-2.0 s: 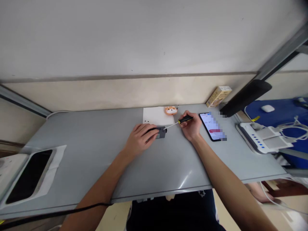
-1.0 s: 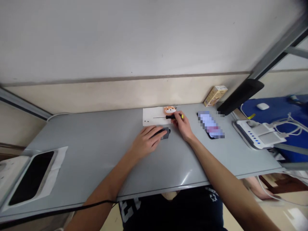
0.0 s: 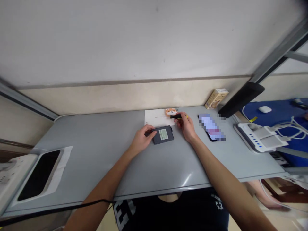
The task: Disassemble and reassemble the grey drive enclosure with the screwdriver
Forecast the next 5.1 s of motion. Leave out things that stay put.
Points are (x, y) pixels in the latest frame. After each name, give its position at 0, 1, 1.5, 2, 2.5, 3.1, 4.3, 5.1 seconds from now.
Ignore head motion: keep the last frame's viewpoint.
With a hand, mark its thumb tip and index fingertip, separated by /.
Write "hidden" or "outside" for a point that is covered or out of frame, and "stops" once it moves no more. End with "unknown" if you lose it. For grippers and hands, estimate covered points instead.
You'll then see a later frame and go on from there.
black and yellow screwdriver: (173, 117) (176, 119) (173, 122) (171, 124) (172, 124) (162, 123) (180, 122) (180, 122)
left hand: (156, 132)/(155, 130) (153, 129)/(155, 134) (148, 133)/(152, 130) (146, 134)/(152, 131) (147, 134)/(155, 131) (137, 130)/(142, 126) (160, 136)/(161, 131) (161, 136)/(165, 129)
right hand: (182, 112)/(177, 115) (187, 114)/(183, 116) (183, 117)/(180, 119) (181, 119)/(177, 120) (181, 119)/(178, 120) (168, 120)/(165, 121) (188, 115)/(186, 117) (188, 113)/(187, 117)

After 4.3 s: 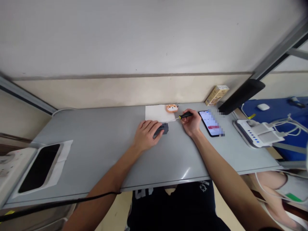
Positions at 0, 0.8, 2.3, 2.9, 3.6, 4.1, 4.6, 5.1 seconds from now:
black and yellow screwdriver: (180, 117) (181, 117) (192, 108) (179, 133) (181, 133) stops
left hand: (161, 131)/(162, 126) (161, 131)/(165, 124) (158, 128)/(157, 124) (154, 125)/(155, 126) (155, 127)/(156, 128) stops
right hand: (189, 110)/(187, 113) (189, 109)/(187, 113) (202, 104)/(198, 107) (178, 127)/(180, 133) (183, 126)/(182, 133) (182, 127)/(183, 135) stops

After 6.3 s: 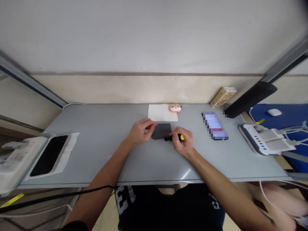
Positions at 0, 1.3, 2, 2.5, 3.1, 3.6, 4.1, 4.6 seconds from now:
black and yellow screwdriver: (170, 138) (169, 136) (169, 137) (179, 127) (181, 124) (182, 124) (184, 123) (180, 127)
grey drive enclosure cover: (162, 131) (162, 130) (162, 131) (162, 130) (161, 131) (161, 131) (162, 131) (157, 136)
left hand: (155, 126)/(157, 127) (154, 127)/(156, 129) (155, 128)/(156, 130) (160, 134)/(160, 134) (151, 118)/(151, 120) (155, 116)/(154, 115) (158, 133)/(158, 123) (154, 123)/(160, 120)
right hand: (172, 133)/(171, 138) (173, 131)/(170, 136) (173, 132)/(170, 137) (188, 120)/(182, 126) (190, 117)/(185, 122) (192, 117)/(186, 122) (194, 116)/(188, 121) (186, 122)/(183, 127)

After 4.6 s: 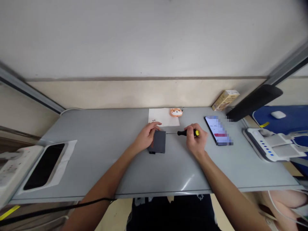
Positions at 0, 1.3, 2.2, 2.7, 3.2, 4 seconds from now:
black and yellow screwdriver: (183, 133) (186, 137) (192, 126) (192, 129) (192, 138) (190, 138)
grey drive enclosure cover: (158, 142) (159, 142) (155, 140) (158, 142) (167, 141) (181, 139)
left hand: (155, 129)/(161, 125) (166, 146)/(169, 143) (154, 117)/(154, 117) (160, 144)/(161, 131) (164, 151)/(163, 136) (162, 150)/(168, 133)
right hand: (188, 128)/(185, 133) (193, 127)/(189, 134) (203, 119)/(197, 123) (205, 120)/(199, 125) (197, 130)/(197, 138) (195, 129)/(193, 138)

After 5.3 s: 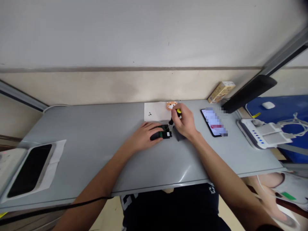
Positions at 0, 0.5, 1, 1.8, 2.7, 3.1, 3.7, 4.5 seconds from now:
black and yellow screwdriver: (173, 119) (174, 123) (173, 126) (175, 122) (194, 108) (191, 110) (191, 111) (181, 116)
green circuit board: (164, 133) (163, 133) (163, 132) (163, 132) (161, 131) (160, 130) (174, 153) (171, 151)
left hand: (162, 138)/(165, 132) (162, 138)/(165, 132) (161, 138)/(161, 130) (159, 133)/(158, 133) (167, 123)/(167, 116) (164, 137)/(166, 123) (180, 162)/(182, 149) (152, 126)/(152, 129)
right hand: (174, 111)/(174, 113) (177, 114)/(177, 117) (176, 117)/(176, 120) (183, 111)/(180, 115) (205, 101)/(200, 104) (202, 104)/(198, 109) (205, 106)/(199, 109) (193, 111)/(187, 113)

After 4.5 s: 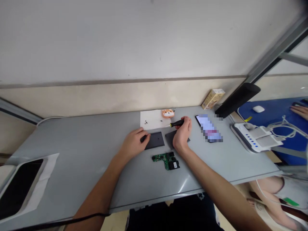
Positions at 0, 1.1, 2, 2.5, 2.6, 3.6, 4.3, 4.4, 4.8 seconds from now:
black and yellow screwdriver: (175, 124) (183, 122) (188, 122) (178, 125) (177, 125) (177, 127) (181, 125) stops
green circuit board: (168, 160) (168, 160) (168, 160) (168, 160) (168, 160) (168, 160) (168, 161) (168, 160) (164, 155)
left hand: (148, 135)/(148, 138) (145, 134)/(146, 136) (141, 132)/(142, 132) (140, 131)/(137, 137) (140, 131)/(137, 137) (142, 135)/(139, 134) (171, 164)/(171, 155) (171, 164)/(171, 154) (169, 159)/(168, 151)
right hand: (186, 119)/(181, 121) (197, 117)/(192, 118) (200, 116)/(195, 118) (186, 114)/(183, 119) (186, 114)/(182, 118) (184, 113)/(179, 119) (191, 114)/(186, 118) stops

